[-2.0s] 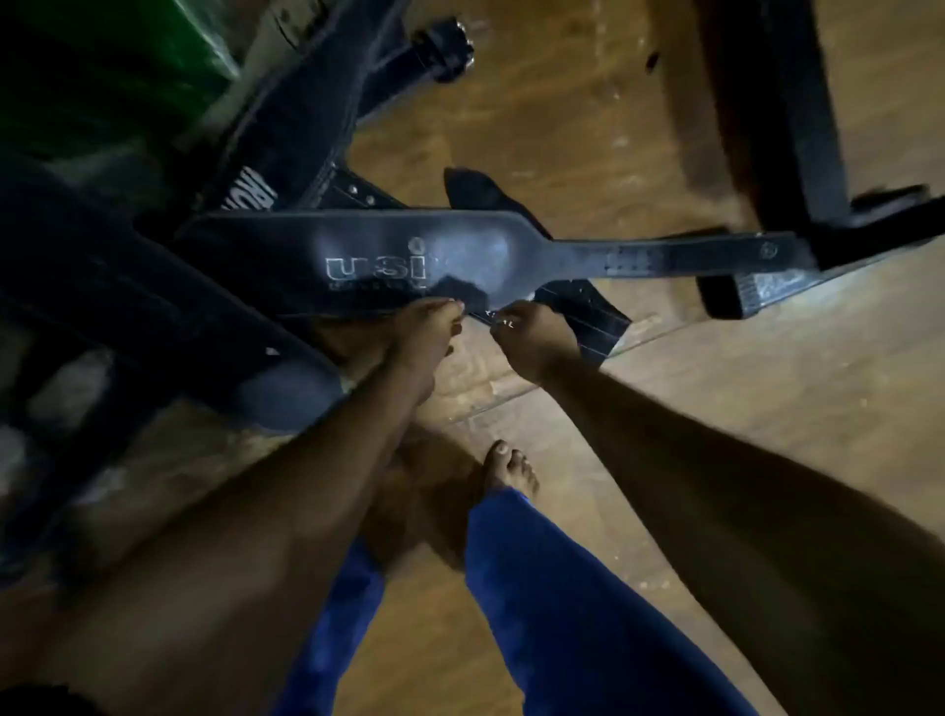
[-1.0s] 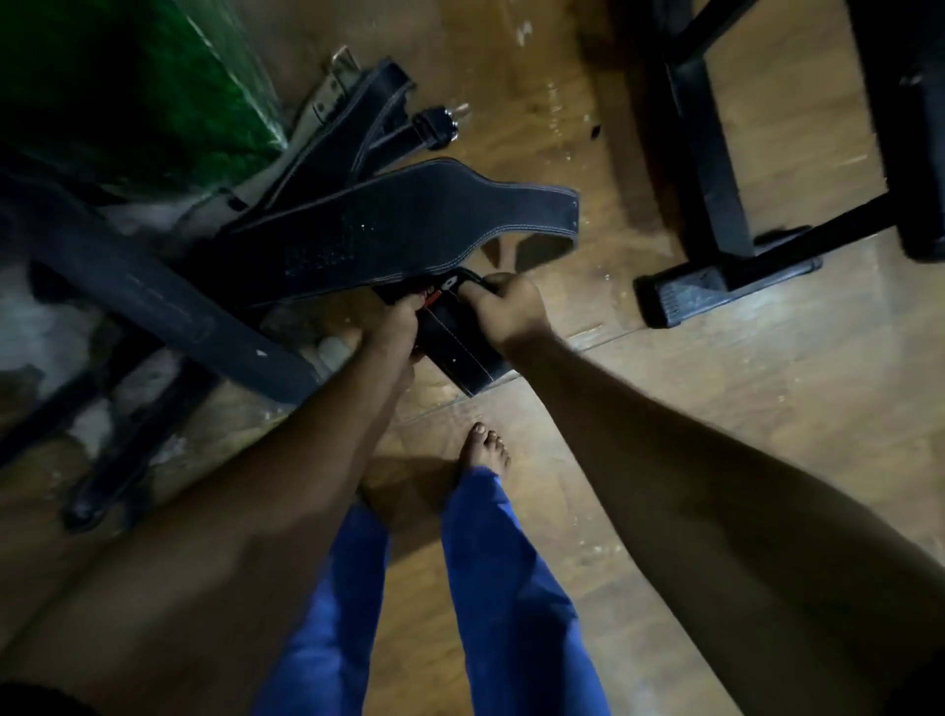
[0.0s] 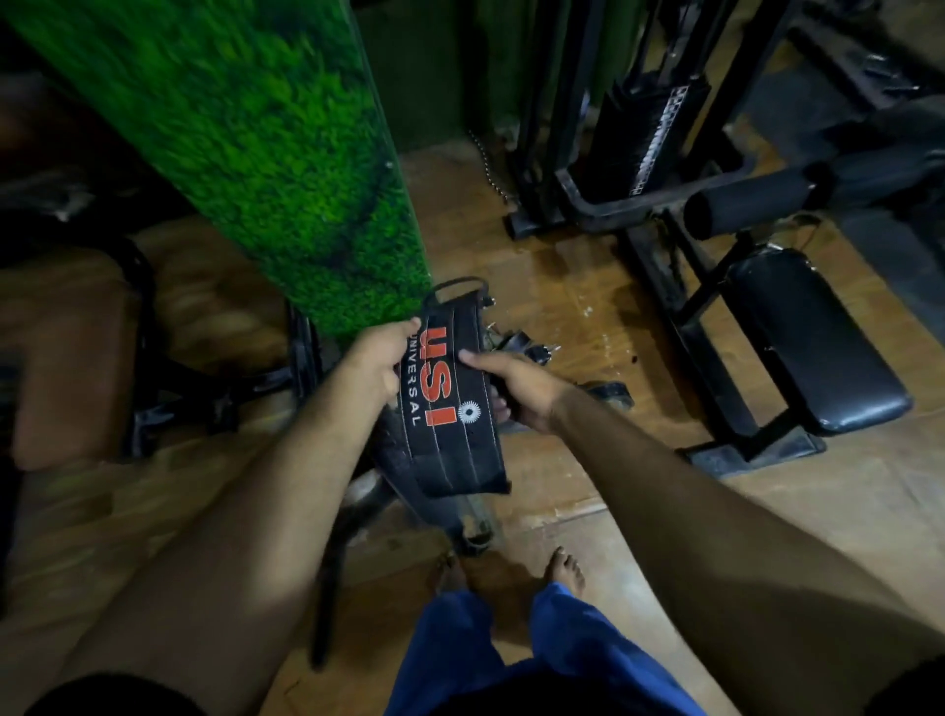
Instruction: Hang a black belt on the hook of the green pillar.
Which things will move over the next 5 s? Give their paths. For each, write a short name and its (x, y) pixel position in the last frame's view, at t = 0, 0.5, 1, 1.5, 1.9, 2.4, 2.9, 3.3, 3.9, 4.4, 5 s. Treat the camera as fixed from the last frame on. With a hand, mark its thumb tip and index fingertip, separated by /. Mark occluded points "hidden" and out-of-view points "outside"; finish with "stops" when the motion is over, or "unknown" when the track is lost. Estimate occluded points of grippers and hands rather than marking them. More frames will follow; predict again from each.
black belt with red USI logo: (450, 413) (384, 412) (255, 343) (188, 322) (170, 188) outside outside (77, 68) outside outside outside
left hand: (423, 319)/(437, 339) (324, 217)/(355, 250) (152, 174)/(207, 201) (86, 153)/(85, 131) outside unknown
right hand: (461, 355)/(462, 381) (360, 226)/(359, 277) (233, 180)/(239, 206) (134, 78)/(134, 76) outside unknown

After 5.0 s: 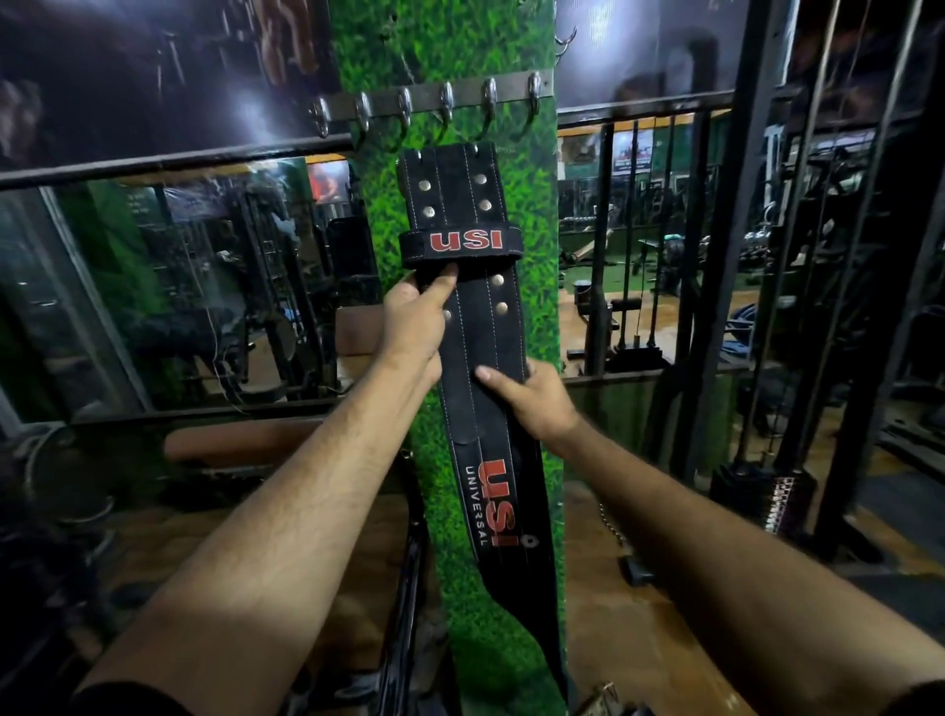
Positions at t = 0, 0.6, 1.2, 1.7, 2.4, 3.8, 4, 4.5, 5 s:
black belt with red USI logo: (492, 435) (505, 436) (500, 467) (492, 471) (434, 493) (569, 333) (564, 304) (557, 307) (554, 319)
left hand: (459, 273)/(460, 269) (454, 280)/(454, 280) (444, 309)/(444, 315) (447, 319)/(443, 325) (421, 348)/(427, 338) (510, 152)/(523, 162) (518, 100)/(524, 134) (506, 132)/(520, 160) (538, 203)/(533, 222)
right hand: (482, 376)/(480, 368) (491, 395)/(495, 391) (492, 435)/(495, 431) (492, 493)/(499, 468) (463, 352)/(456, 337) (576, 152)/(576, 162) (576, 123)/(569, 140) (567, 137)/(558, 160) (561, 218)/(556, 240)

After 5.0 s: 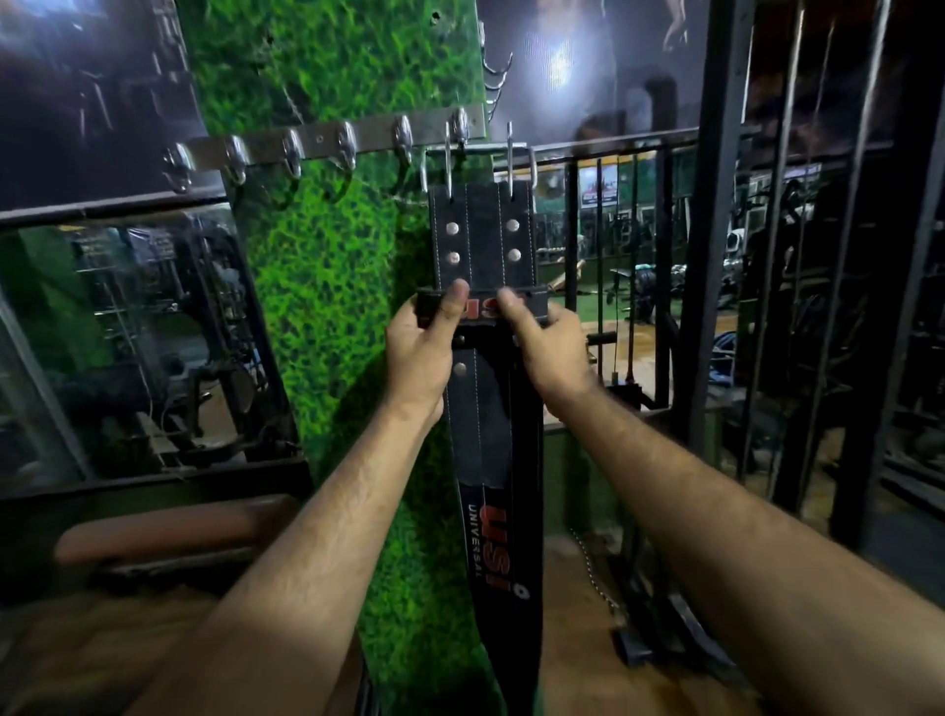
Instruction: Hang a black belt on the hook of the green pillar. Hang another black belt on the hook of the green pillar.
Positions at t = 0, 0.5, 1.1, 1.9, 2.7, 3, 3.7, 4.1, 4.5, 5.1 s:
black belt with red USI logo: (495, 443) (495, 496) (502, 505) (499, 562) (501, 668) stops
left hand: (465, 280)/(467, 298) (477, 433)/(479, 424) (489, 539)/(495, 537) (504, 662)/(495, 680) outside outside outside outside outside outside
right hand: (501, 295)/(496, 323) (504, 451)/(499, 446) (510, 558)/(512, 558) (506, 674)/(535, 701) outside outside outside outside outside outside

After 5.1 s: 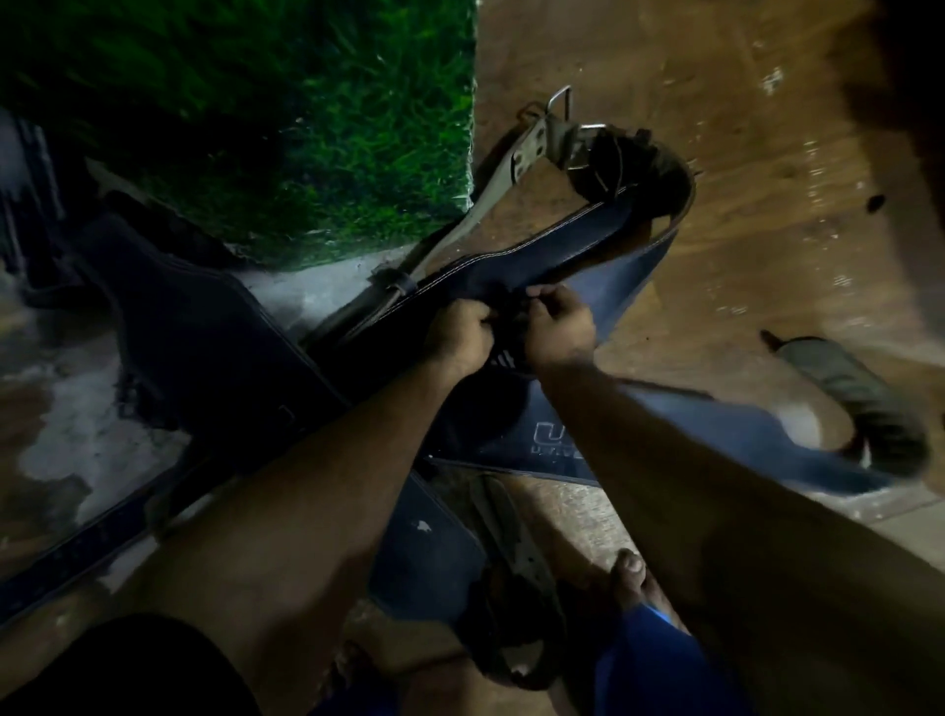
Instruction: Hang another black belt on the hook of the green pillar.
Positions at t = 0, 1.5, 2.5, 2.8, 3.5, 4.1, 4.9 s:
black tapered belt with white stitching: (495, 288) (382, 184) hidden hidden hidden hidden hidden
left hand: (484, 331)/(495, 329) outside unknown
right hand: (538, 306)/(527, 296) outside unknown

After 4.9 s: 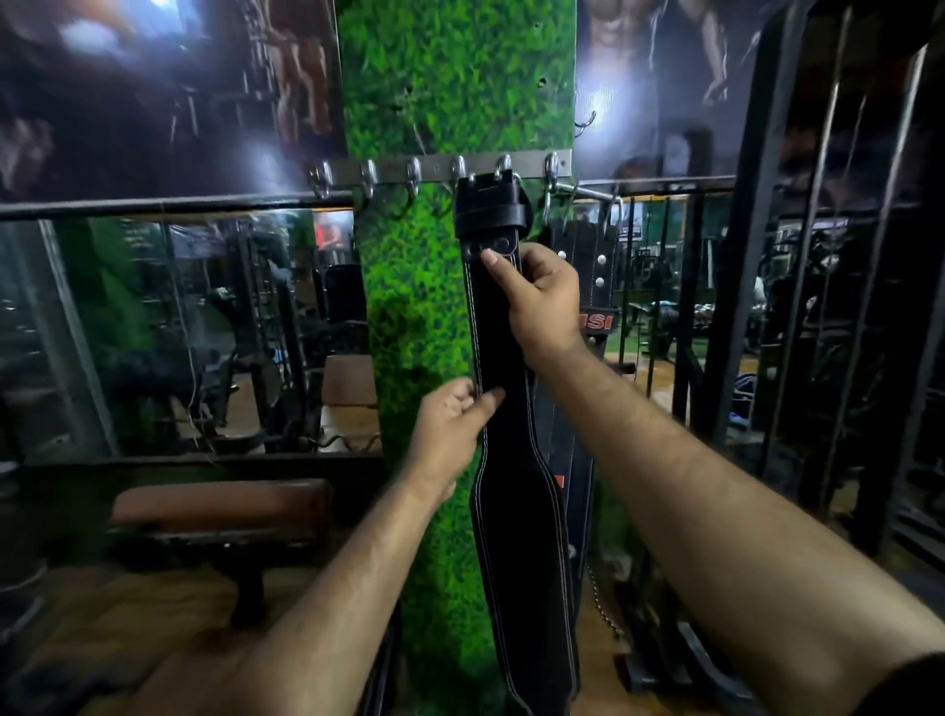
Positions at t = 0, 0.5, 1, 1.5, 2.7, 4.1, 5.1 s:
black tapered belt with white stitching: (517, 509) (475, 522) (462, 517) (458, 531) (422, 533) (433, 577) (514, 488)
left hand: (498, 401)/(492, 413) (461, 310)/(461, 339) (475, 382)/(459, 406) (452, 434)/(459, 421) (391, 299)/(400, 306) (443, 352)/(440, 335) (472, 230)/(487, 250)
right hand: (481, 255)/(495, 288) (475, 279)/(479, 289) (466, 263)/(473, 277) (453, 307)/(459, 315) (400, 512)/(428, 510) (451, 323)/(475, 341) (502, 235)/(511, 255)

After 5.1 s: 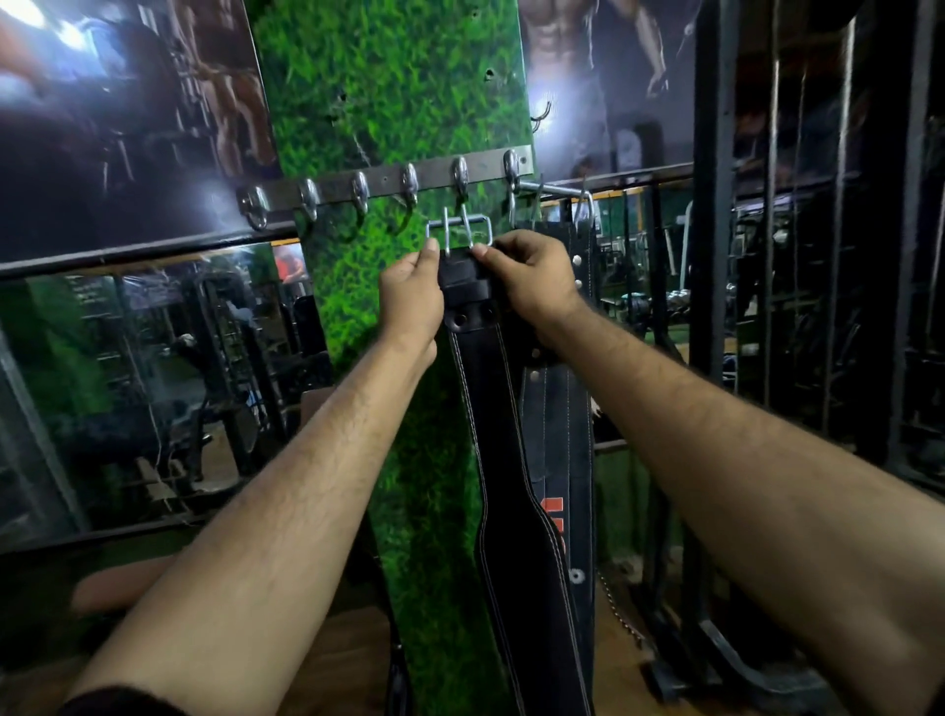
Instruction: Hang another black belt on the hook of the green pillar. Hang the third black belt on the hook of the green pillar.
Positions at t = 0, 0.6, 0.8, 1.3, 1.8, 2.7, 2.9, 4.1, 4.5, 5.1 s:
black tapered belt with white stitching: (520, 531) (476, 503) (489, 502) (509, 526) (521, 540) (531, 600) (535, 622) outside outside hidden
left hand: (434, 244)/(453, 264) (448, 229)/(462, 243) (460, 261)/(470, 267) (475, 336)/(476, 334) (500, 490)/(501, 487) outside outside outside outside outside
right hand: (468, 245)/(481, 266) (477, 218)/(487, 237) (480, 243)/(492, 283) (477, 333)/(490, 329) (511, 480)/(532, 499) outside/(537, 707) outside outside outside outside

